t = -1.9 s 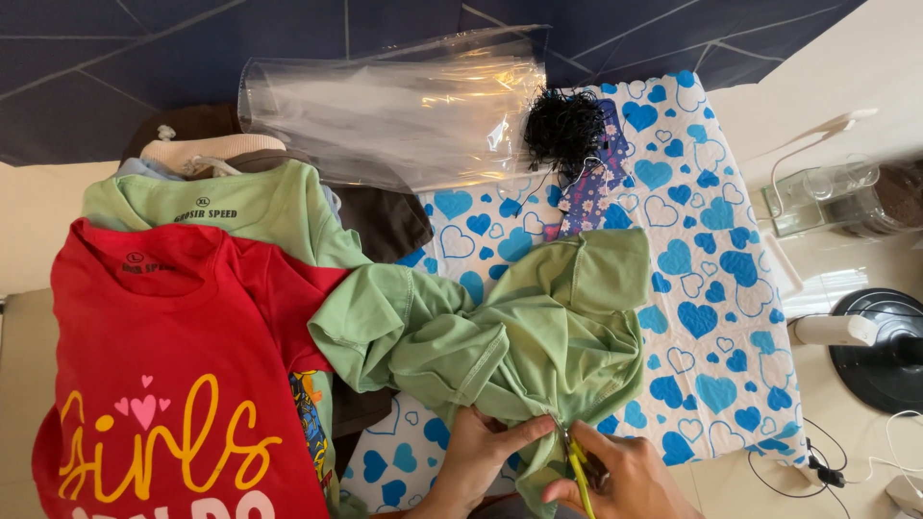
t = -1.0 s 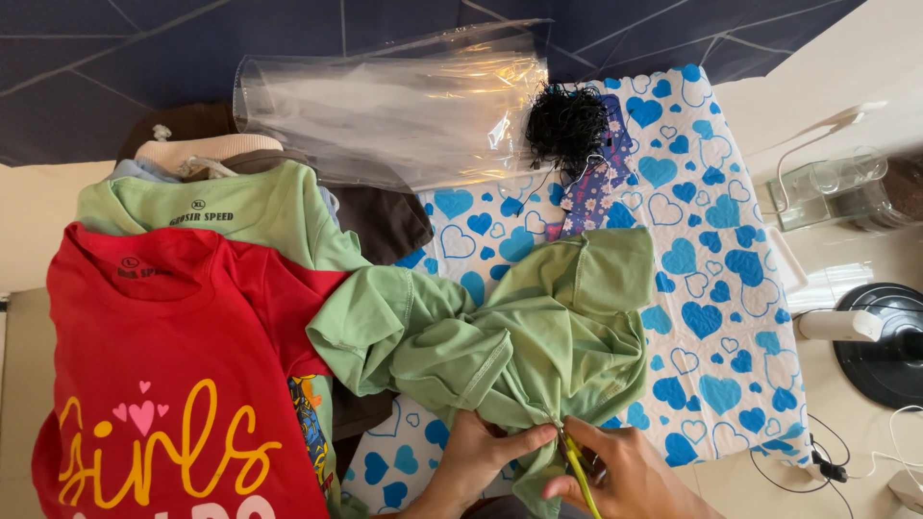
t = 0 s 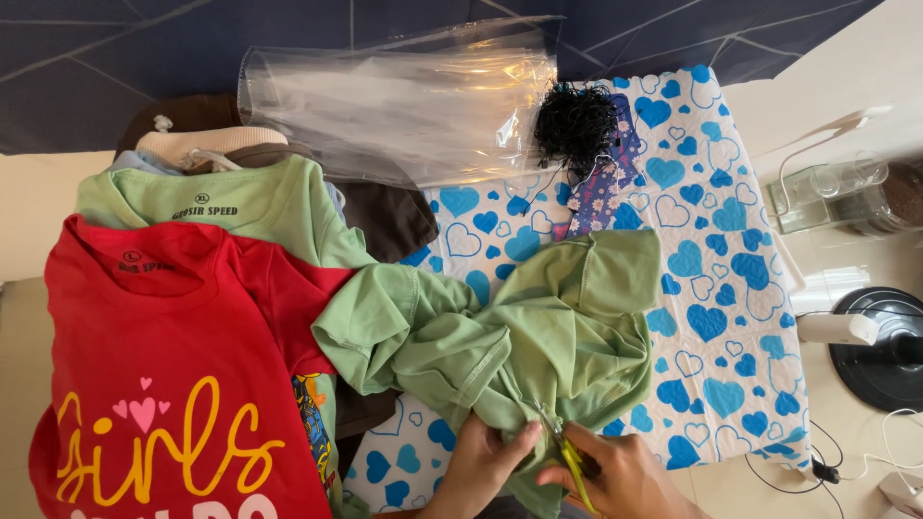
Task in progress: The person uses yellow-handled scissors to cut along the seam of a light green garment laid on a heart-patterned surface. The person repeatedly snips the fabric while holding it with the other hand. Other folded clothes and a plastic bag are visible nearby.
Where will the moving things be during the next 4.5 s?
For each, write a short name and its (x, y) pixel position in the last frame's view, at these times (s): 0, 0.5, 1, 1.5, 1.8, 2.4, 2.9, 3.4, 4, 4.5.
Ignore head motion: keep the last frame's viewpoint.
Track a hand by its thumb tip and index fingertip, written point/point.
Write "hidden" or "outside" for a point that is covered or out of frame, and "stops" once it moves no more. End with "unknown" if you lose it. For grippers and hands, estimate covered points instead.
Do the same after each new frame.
yellow-handled scissors: (567, 453) (611, 430) (877, 336) (514, 408) (639, 398) (745, 425) (647, 450) (605, 468) (612, 439) (584, 409)
crumpled light green shirt: (511, 334) (510, 338) (507, 341) (511, 329) (501, 355) (517, 372) (507, 349) (512, 357) (506, 337) (502, 339)
left hand: (536, 421)/(536, 397) (527, 419)/(528, 393) (512, 448)/(492, 422) (478, 369)/(465, 326) (366, 370)/(392, 347) (335, 346)/(345, 333) (485, 460)/(482, 484) (451, 338)/(468, 316) (532, 400)/(532, 397) (533, 410)/(532, 410)
right hand: (538, 478)/(574, 467) (557, 448)/(585, 413) (783, 332)/(855, 328) (491, 426)/(523, 395) (591, 414)/(614, 390) (657, 443)/(707, 423) (584, 457)/(621, 446) (569, 462)/(587, 462) (563, 435)/(589, 419) (547, 411)/(567, 404)

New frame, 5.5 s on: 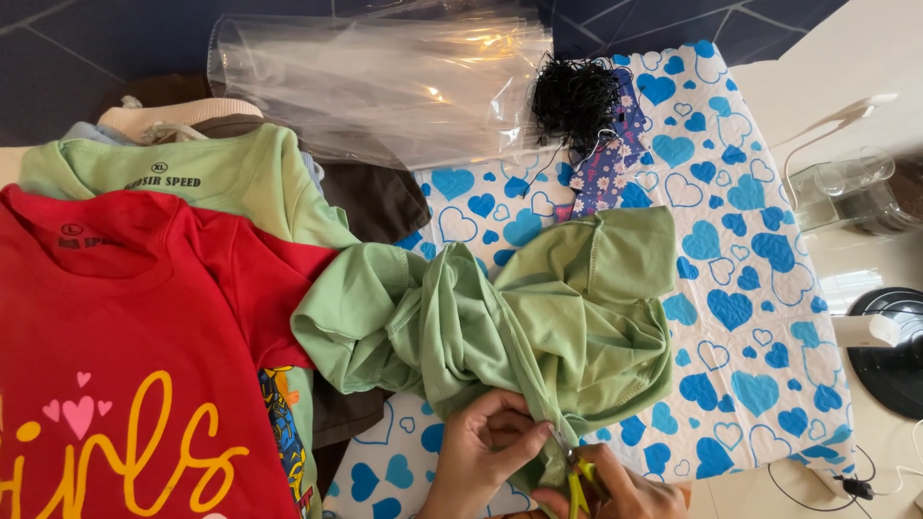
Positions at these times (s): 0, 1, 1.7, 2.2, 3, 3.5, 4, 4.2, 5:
yellow-handled scissors: (574, 473) (569, 459) (574, 458) (573, 450) (583, 444) (571, 404) (602, 426) (692, 350) (603, 385)
left hand: (549, 429)/(539, 419) (548, 430)/(537, 423) (553, 436)/(539, 431) (555, 439)/(538, 433) (557, 438)/(538, 433) (559, 439)/(544, 401) (542, 412)/(535, 413) (526, 398)/(519, 401) (548, 421)/(538, 406)
right hand: (529, 489)/(581, 466) (532, 477)/(574, 459) (537, 484)/(583, 459) (540, 477)/(578, 454) (552, 476)/(593, 445) (543, 407)/(561, 385) (568, 422)/(575, 401) (647, 361)/(674, 352) (561, 397)/(565, 365)

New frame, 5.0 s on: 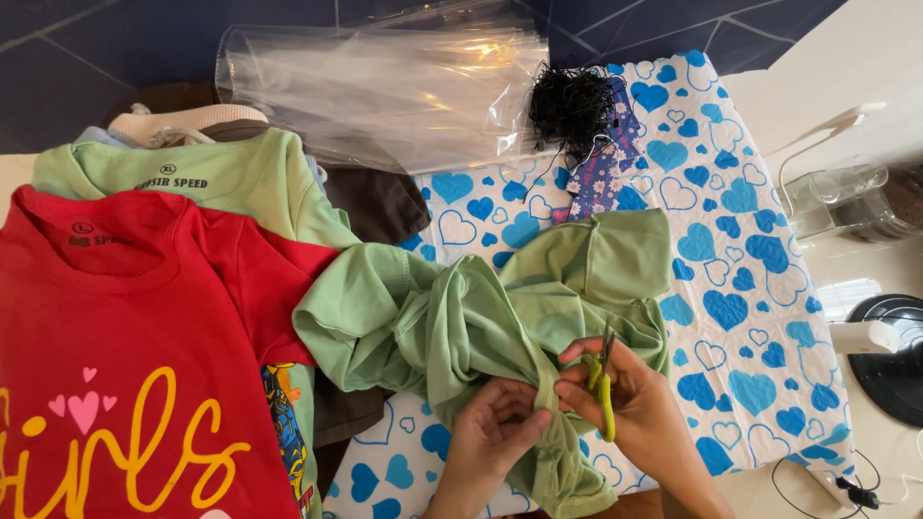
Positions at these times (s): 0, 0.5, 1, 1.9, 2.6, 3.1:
yellow-handled scissors: (603, 381) (605, 414) (605, 484) (584, 458) (582, 460) (576, 455)
left hand: (548, 417)/(539, 403) (559, 422)/(547, 408) (562, 425)/(547, 410) (568, 430)/(557, 412) (564, 429)/(554, 411) (561, 427)/(549, 407)
right hand: (561, 393)/(565, 362) (559, 417)/(577, 388) (571, 485)/(604, 476) (564, 458)/(587, 470) (563, 459)/(581, 464) (563, 454)/(577, 458)

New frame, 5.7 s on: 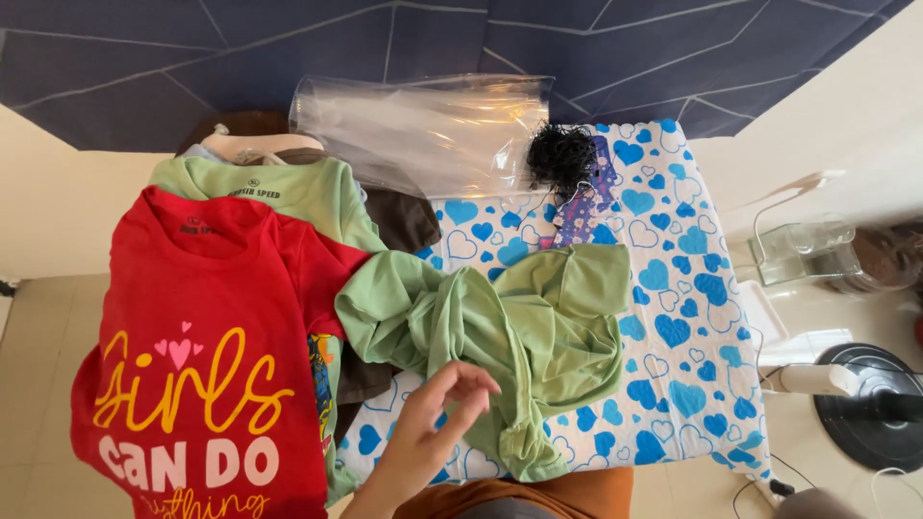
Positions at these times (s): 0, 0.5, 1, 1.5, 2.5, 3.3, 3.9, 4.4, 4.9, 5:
yellow-handled scissors: hidden (619, 360) (565, 381) (578, 372) (555, 437) stops
left hand: (482, 392)/(497, 397) (527, 393)/(527, 390) (539, 398)/(533, 395) (541, 395)/(531, 397) (544, 404)/(539, 396) (545, 403)/(541, 393) (542, 403)/(537, 391) (543, 406)/(537, 388) (540, 399)/(537, 386) (539, 397)/(537, 387)
right hand: (920, 484)/(914, 411) (604, 377)/(604, 348) (542, 387)/(556, 364) (562, 395)/(589, 359) (554, 457)/(563, 426) (551, 460)/(558, 428) (541, 459)/(557, 426) (553, 463)/(558, 427) (560, 461)/(559, 429) (559, 458)/(559, 429)

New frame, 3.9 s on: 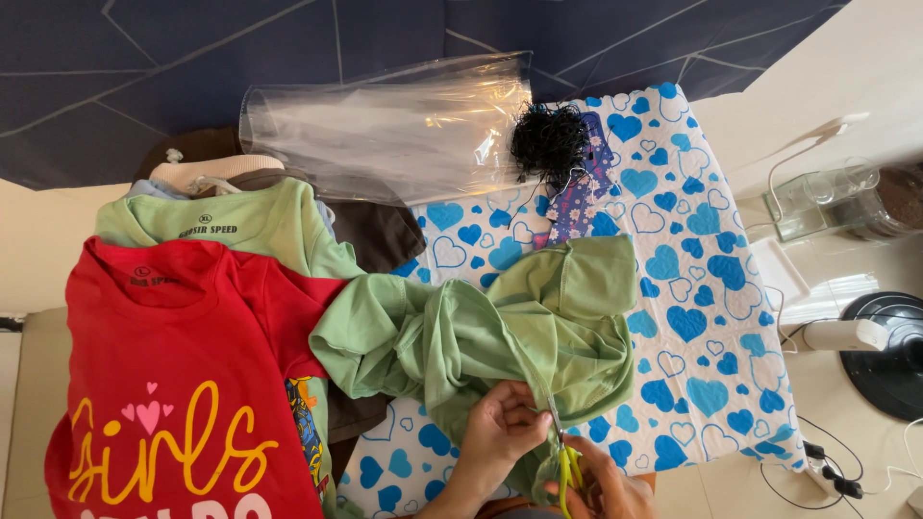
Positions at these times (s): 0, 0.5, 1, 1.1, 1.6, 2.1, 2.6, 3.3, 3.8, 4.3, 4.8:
yellow-handled scissors: (564, 453) (566, 450) (569, 451) (570, 449) (584, 459) (563, 451) stops
left hand: (549, 416)/(543, 402) (550, 420)/(542, 398) (545, 414)/(543, 398) (545, 411)/(543, 399) (551, 404)/(546, 407) (549, 421)/(541, 411) (547, 426)/(541, 408) (541, 421)/(524, 397) (546, 428)/(524, 397) (545, 430)/(519, 407) (544, 427)/(521, 406)
right hand: (552, 477)/(567, 438) (566, 477)/(569, 437) (573, 473)/(570, 437) (572, 470)/(571, 437) (554, 477)/(586, 433) (557, 474)/(572, 428) (565, 478)/(574, 436) (565, 480)/(575, 439) (563, 482)/(575, 437) (554, 486)/(573, 448) (554, 484)/(571, 443)

